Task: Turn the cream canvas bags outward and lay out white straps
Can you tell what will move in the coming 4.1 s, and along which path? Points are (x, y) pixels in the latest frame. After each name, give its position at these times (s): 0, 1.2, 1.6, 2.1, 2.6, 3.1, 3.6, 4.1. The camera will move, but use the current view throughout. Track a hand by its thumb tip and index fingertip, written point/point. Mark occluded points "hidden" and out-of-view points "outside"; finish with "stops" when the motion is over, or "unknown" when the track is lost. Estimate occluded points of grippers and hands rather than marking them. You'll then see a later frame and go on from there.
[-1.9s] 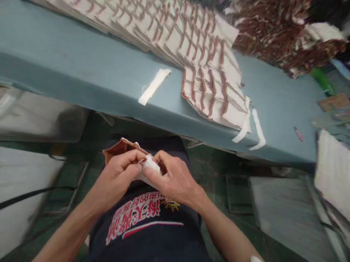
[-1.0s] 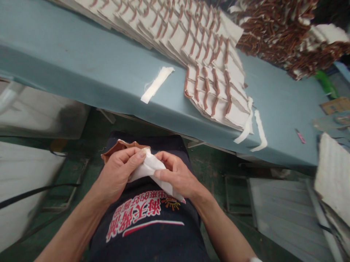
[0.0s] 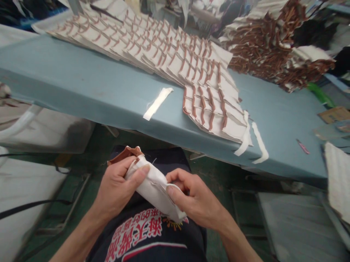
cream canvas bag with brown lining: (148, 180) (153, 182) (155, 190) (148, 189) (154, 196) (152, 194) (150, 200) (157, 193)
left hand: (147, 166)/(144, 177) (160, 173)/(149, 193) (154, 175)/(149, 193) (153, 177)/(150, 194) (154, 181)/(144, 201) (145, 182)/(150, 186) (142, 188)/(160, 186) (165, 239)/(164, 170)
right hand: (168, 194)/(165, 193) (163, 191)/(175, 185) (141, 196)/(160, 183) (160, 232)/(162, 187) (138, 213)/(140, 170) (150, 158)/(164, 186) (152, 174)/(161, 191) (166, 157)/(163, 175)

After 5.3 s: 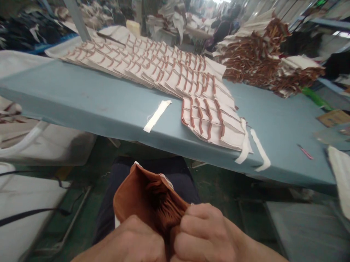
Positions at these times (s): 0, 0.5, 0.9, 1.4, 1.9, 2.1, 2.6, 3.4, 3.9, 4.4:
cream canvas bag with brown lining: (152, 213) (155, 228) (133, 218) (162, 218) (160, 217) (160, 216) (157, 217) (152, 217) (149, 219) (149, 221)
right hand: outside (169, 249)/(161, 218) (158, 206)/(165, 205) (160, 199)/(170, 196) (153, 193)/(165, 186) (155, 189)/(164, 186) (159, 186)/(166, 186) (160, 186)/(162, 187) (158, 189)/(161, 190) (154, 194)/(163, 192)

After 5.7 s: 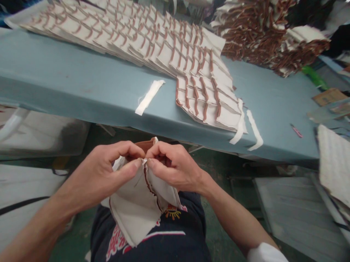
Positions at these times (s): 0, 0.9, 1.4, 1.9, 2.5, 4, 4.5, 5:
cream canvas bag with brown lining: (142, 195) (148, 186) (149, 184) (149, 186) (149, 185) (141, 185) (137, 184) (136, 185)
left hand: (137, 161)/(142, 164) (138, 170)/(138, 181) (143, 168)/(139, 178) (145, 171)/(142, 180) (138, 164)/(137, 168) (132, 165)/(140, 166) (129, 163)/(136, 173) (135, 172)/(129, 185)
right hand: (148, 165)/(148, 166) (148, 164)/(146, 169) (149, 165)/(151, 166) (148, 169)/(151, 168) (147, 166)/(151, 168) (145, 169)/(146, 171) (141, 169)/(146, 171) (139, 177)/(145, 180)

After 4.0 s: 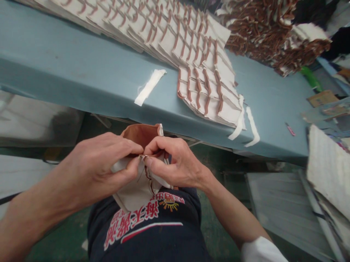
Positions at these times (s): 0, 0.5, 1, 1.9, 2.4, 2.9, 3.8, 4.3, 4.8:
cream canvas bag with brown lining: (142, 176) (138, 176) (137, 177) (136, 176) (130, 175) (130, 175) (140, 171) (135, 176) (139, 164)
left hand: (133, 156)/(141, 157) (129, 154)/(136, 165) (135, 163)/(128, 177) (128, 164)/(127, 173) (119, 160)/(125, 172) (104, 174)/(133, 171) (122, 171)/(135, 164) (146, 156)/(132, 170) (132, 161)/(137, 163)
right hand: (146, 160)/(147, 163) (141, 160)/(146, 162) (140, 169)/(146, 172) (144, 163)/(143, 170) (136, 164)/(141, 167) (136, 173)/(139, 171) (152, 170)/(154, 171) (150, 165)/(159, 165) (148, 162)/(153, 167)

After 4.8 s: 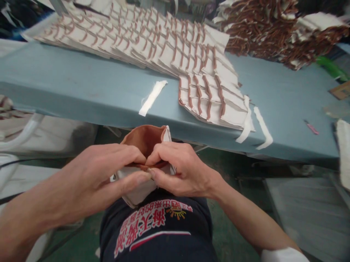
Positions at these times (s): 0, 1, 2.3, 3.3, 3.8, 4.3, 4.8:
cream canvas bag with brown lining: (141, 173) (154, 185) (169, 184) (159, 188) (157, 187) (161, 189) (163, 186)
right hand: (149, 171)/(153, 176) (170, 168)/(177, 162) (162, 179)/(175, 167) (157, 171)/(162, 173) (153, 169)/(159, 169) (157, 171)/(162, 172) (159, 163)/(166, 167)

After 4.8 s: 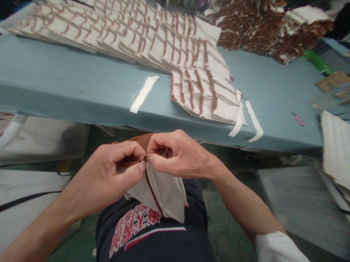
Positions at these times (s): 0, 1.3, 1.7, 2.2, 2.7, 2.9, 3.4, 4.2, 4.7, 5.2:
cream canvas bag with brown lining: (153, 182) (146, 184) (143, 185) (144, 184) (143, 184) (142, 185) (141, 186) (140, 187) (144, 181) (147, 180)
left hand: (141, 163)/(139, 175) (135, 164)/(129, 176) (128, 164)/(130, 173) (128, 164)/(132, 170) (131, 168)/(129, 181) (133, 169)/(128, 183) (129, 166)/(132, 175) (122, 165)/(122, 175) (122, 168)/(134, 174) unknown
right hand: (148, 160)/(155, 163) (145, 162)/(149, 165) (140, 167)/(142, 168) (143, 160)/(141, 162) (145, 155)/(146, 165) (148, 154)/(146, 167) (142, 164)/(139, 164) (137, 167)/(142, 170) (139, 170)/(145, 170) (146, 173)/(149, 171)

